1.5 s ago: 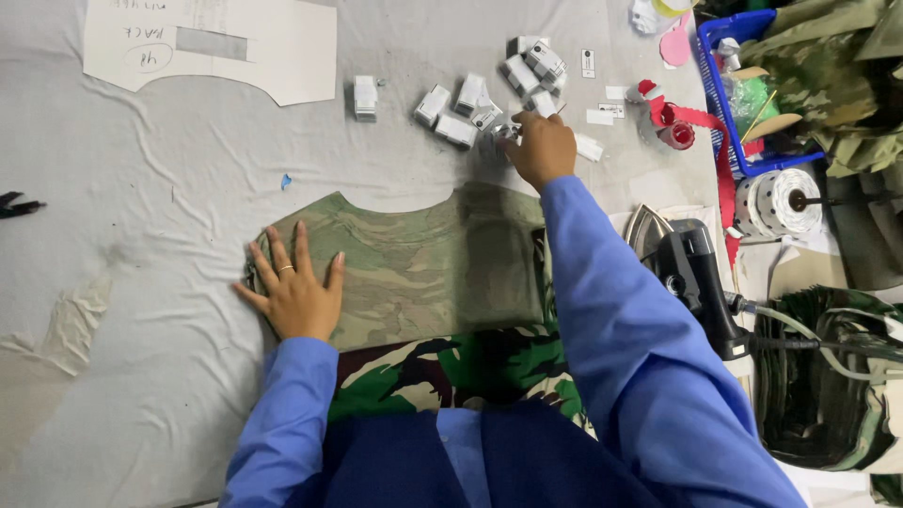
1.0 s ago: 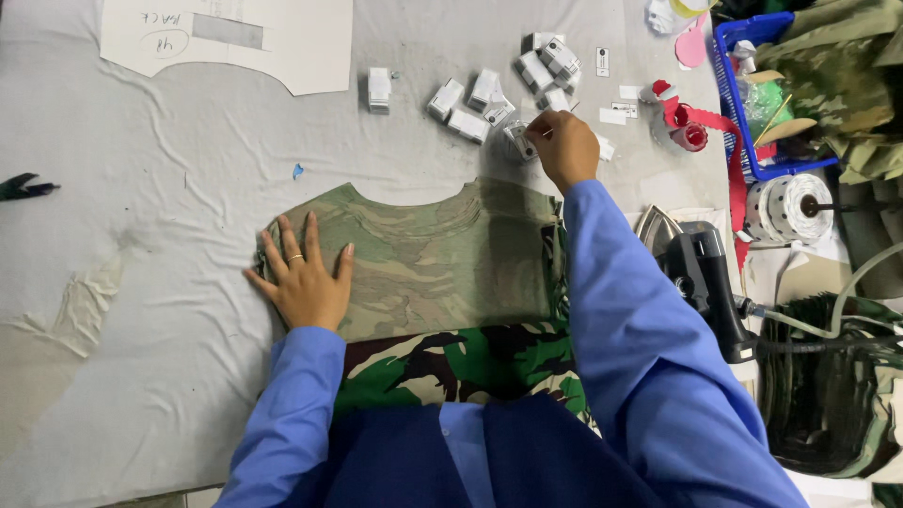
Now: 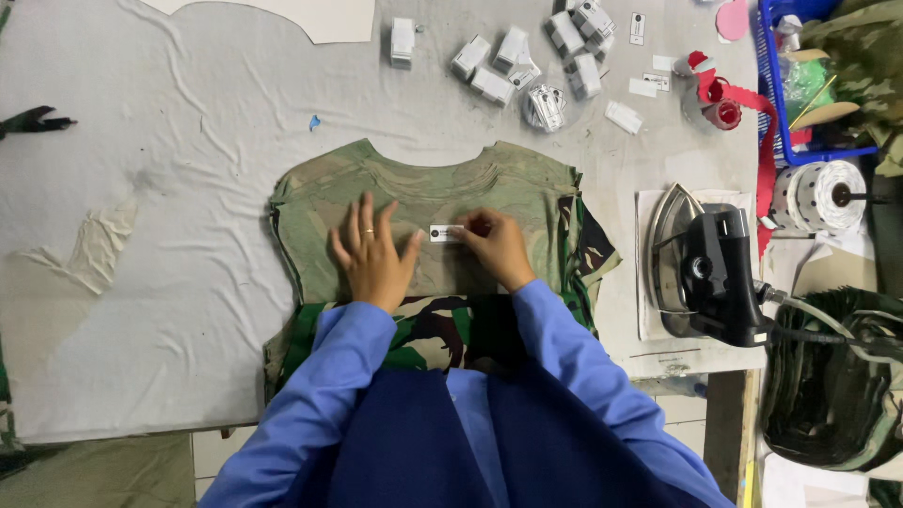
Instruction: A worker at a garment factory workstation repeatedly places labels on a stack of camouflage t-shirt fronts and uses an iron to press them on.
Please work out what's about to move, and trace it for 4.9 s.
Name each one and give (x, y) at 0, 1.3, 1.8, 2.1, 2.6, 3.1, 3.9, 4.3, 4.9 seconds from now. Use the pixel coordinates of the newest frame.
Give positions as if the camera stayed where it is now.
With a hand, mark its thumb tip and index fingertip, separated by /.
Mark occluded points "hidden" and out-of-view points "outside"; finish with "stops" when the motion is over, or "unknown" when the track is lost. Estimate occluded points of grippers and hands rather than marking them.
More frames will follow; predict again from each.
black steam iron: (708, 268) (708, 268) (706, 263) (549, 228) (591, 235) (713, 270) stops
camouflage t-shirt panel: (444, 332) (444, 332) (444, 332) (444, 332) (444, 332) (444, 332) (463, 337) (448, 267) (457, 239)
left hand: (418, 236)/(393, 209) (428, 244)/(368, 190) (320, 206)/(298, 183) (299, 198)/(299, 185) (298, 199)/(293, 187) (383, 242)/(366, 214) (436, 335)/(433, 333) (328, 221)/(326, 217) (347, 188)/(323, 161)
right hand: (449, 233)/(460, 225) (455, 242)/(490, 220) (715, 215)/(743, 214) (526, 238)/(540, 199) (578, 208)/(598, 186) (550, 294)/(549, 258) (459, 359)/(461, 337) (561, 231)/(562, 215) (549, 186)/(568, 170)

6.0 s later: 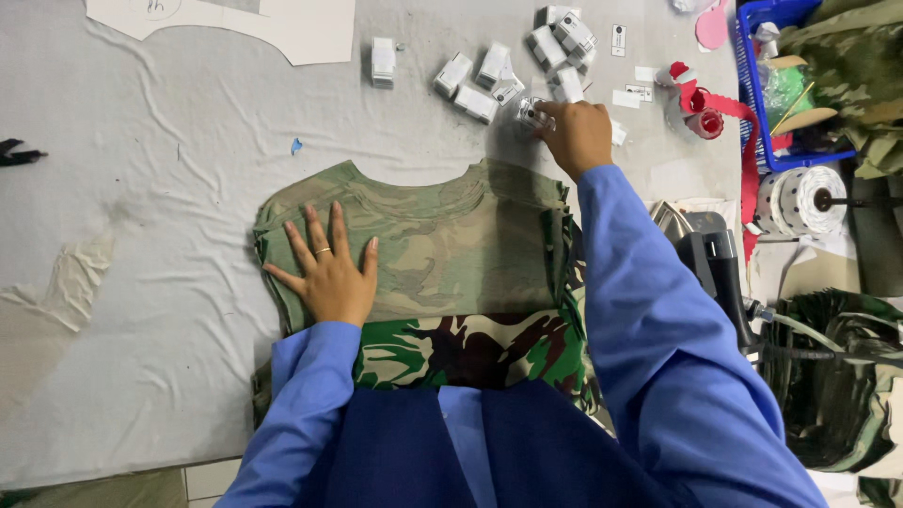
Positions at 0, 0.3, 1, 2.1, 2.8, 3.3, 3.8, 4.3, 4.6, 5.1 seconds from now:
black steam iron: (710, 271) (710, 271) (710, 271) (710, 271) (417, 256) (685, 276) (693, 280) stops
small white label: hidden (548, 116) (430, 256) stops
camouflage t-shirt panel: (451, 350) (451, 350) (451, 350) (451, 350) (451, 350) (451, 350) (432, 345) (436, 349) (437, 346) (441, 353)
left hand: (374, 244)/(336, 207) (373, 244)/(336, 208) (408, 265)/(351, 218) (350, 240)/(316, 204) (307, 224)/(292, 226) (303, 224)/(290, 222) (461, 381)/(443, 355) (439, 373)/(433, 367) (455, 381)/(439, 370) (418, 369)/(418, 370)
right hand: (542, 132)/(538, 112) (542, 129)/(536, 102) (443, 261)/(472, 244) (663, 218)/(708, 201) (371, 280)/(364, 235) (677, 222)/(700, 223) (461, 371)/(458, 372) (450, 388)/(463, 366) (480, 381)/(473, 376) (480, 381)/(486, 374)

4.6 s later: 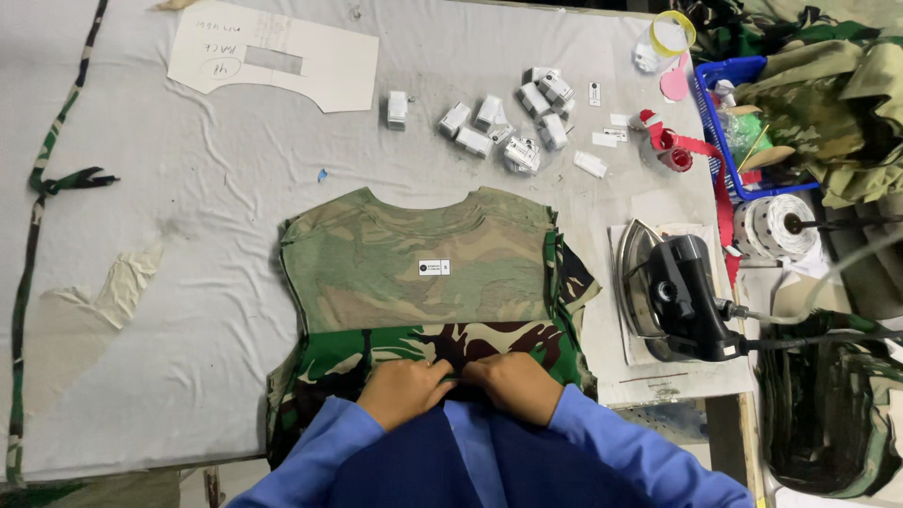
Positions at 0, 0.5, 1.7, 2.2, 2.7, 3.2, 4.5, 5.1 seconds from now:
small white label: hidden hidden hidden hidden (521, 149) (450, 274) (434, 265) (433, 265)
camouflage t-shirt panel: (437, 350) (441, 356) (430, 278) stops
left hand: (454, 386)/(439, 376) (420, 376)/(419, 378) (344, 240)/(326, 237) (424, 313)/(422, 276) (373, 244)/(346, 210) (403, 283)/(375, 245) (416, 275)/(369, 228) (416, 279)/(371, 230)
right hand: (477, 385)/(471, 381) (477, 382)/(483, 374) (528, 238)/(529, 235) (506, 238)/(523, 212) (527, 151)/(526, 150) (459, 292)/(461, 264) (445, 269)/(474, 241) (444, 268)/(473, 242)

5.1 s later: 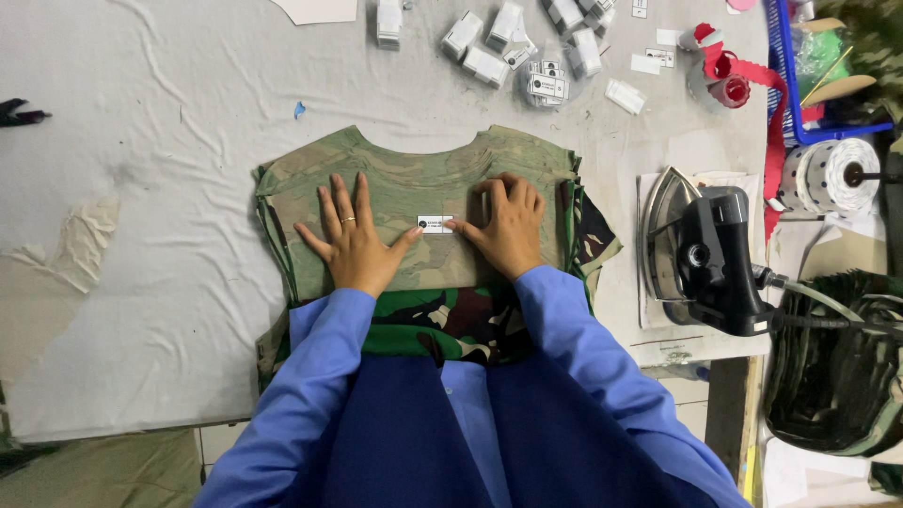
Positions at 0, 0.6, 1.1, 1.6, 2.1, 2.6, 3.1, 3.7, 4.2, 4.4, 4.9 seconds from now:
black steam iron: (703, 254) (704, 251) (473, 229) (648, 235) (706, 254) stops
camouflage t-shirt panel: (440, 322) (440, 322) (440, 322) (440, 322) (440, 322) (448, 322) (446, 298) (437, 246) (431, 240) stops
left hand: (416, 236)/(362, 180) (336, 204)/(304, 174) (305, 188)/(296, 188) (301, 188)/(292, 190) (390, 257)/(388, 241) (453, 347)/(447, 327) (337, 278)/(353, 267) (342, 189)/(324, 180) (323, 193)/(302, 184) (407, 241)/(415, 204) (397, 225)/(382, 180)
right hand: (448, 225)/(482, 194) (711, 196)/(757, 184) (428, 254)/(437, 207) (637, 190)/(656, 181) (467, 356)/(464, 330) (467, 335)/(478, 324) (568, 274)/(555, 261) (547, 172)/(555, 173) (519, 165)/(531, 160) (465, 243)/(472, 194) (546, 100)/(546, 79)

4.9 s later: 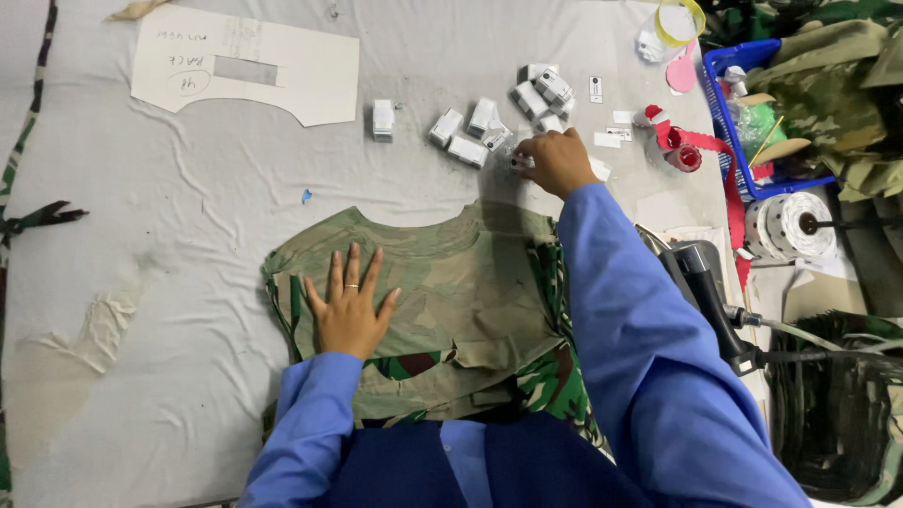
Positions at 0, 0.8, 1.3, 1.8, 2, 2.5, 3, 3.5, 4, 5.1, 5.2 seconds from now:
black steam iron: (698, 296) (698, 296) (698, 296) (698, 296) (698, 296) (698, 296) (572, 280) (519, 288) (687, 302) stops
small white label: (522, 161) (465, 222) (429, 294) stops
camouflage t-shirt panel: (437, 384) (437, 384) (437, 384) (437, 384) (437, 384) (437, 384) (437, 384) (437, 384) (437, 384) (455, 363) (453, 344)
left hand: (395, 293)/(380, 253) (396, 294)/(379, 254) (414, 302)/(353, 259) (420, 302)/(354, 257) (421, 303)/(354, 258) (408, 296)/(357, 257) (309, 266)/(307, 254) (304, 271)/(288, 253) (411, 324)/(417, 305) (450, 369)/(446, 346) (416, 353)/(419, 334)
right hand: (524, 174)/(523, 157) (476, 242)/(474, 224) (445, 296)/(474, 275) (446, 294)/(475, 273) (448, 293)/(475, 274) (491, 290)/(511, 265) (560, 269)/(574, 237) (490, 289)/(498, 253) (603, 257)/(625, 227) (483, 320)/(492, 313) (483, 372)/(475, 318)

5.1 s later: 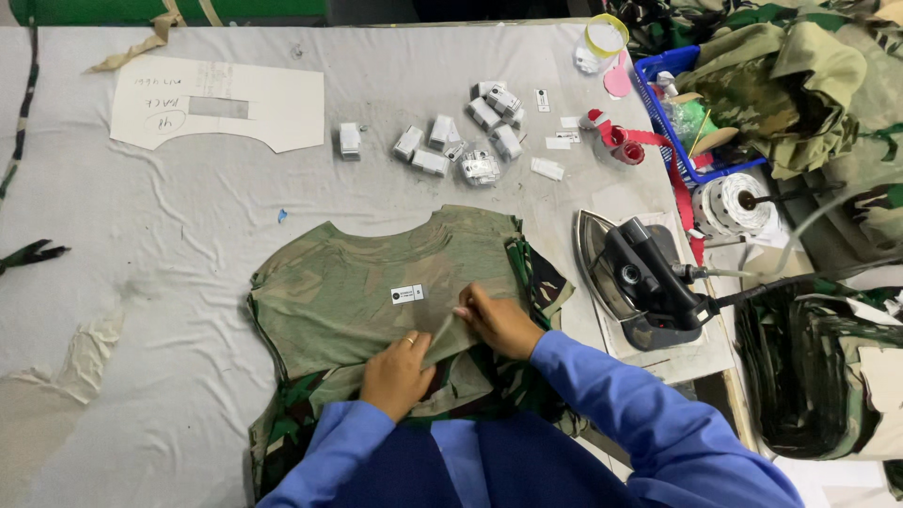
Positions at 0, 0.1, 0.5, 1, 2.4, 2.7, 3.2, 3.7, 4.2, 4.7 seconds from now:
small white label: hidden hidden hidden hidden (482, 157) (486, 155) (491, 154) (421, 286) (404, 295) (405, 294)
camouflage t-shirt panel: (437, 360) (434, 342) (405, 305) stops
left hand: (433, 368)/(427, 345) (400, 355)/(401, 337) (318, 288)/(303, 285) (316, 277)/(311, 271) (385, 308)/(371, 270) (387, 308)/(371, 271) (391, 311)/(376, 271) (367, 299)/(345, 263) (391, 305)/(338, 264) (393, 308)/(339, 264)
right hand: (458, 313)/(467, 306) (463, 362)/(451, 313) (471, 271)/(488, 255) (479, 249)/(479, 247) (490, 159)/(493, 153) (490, 155)/(493, 152) (498, 154)/(497, 150) (420, 278)/(417, 275) (418, 300)/(442, 275) (419, 298)/(445, 277)

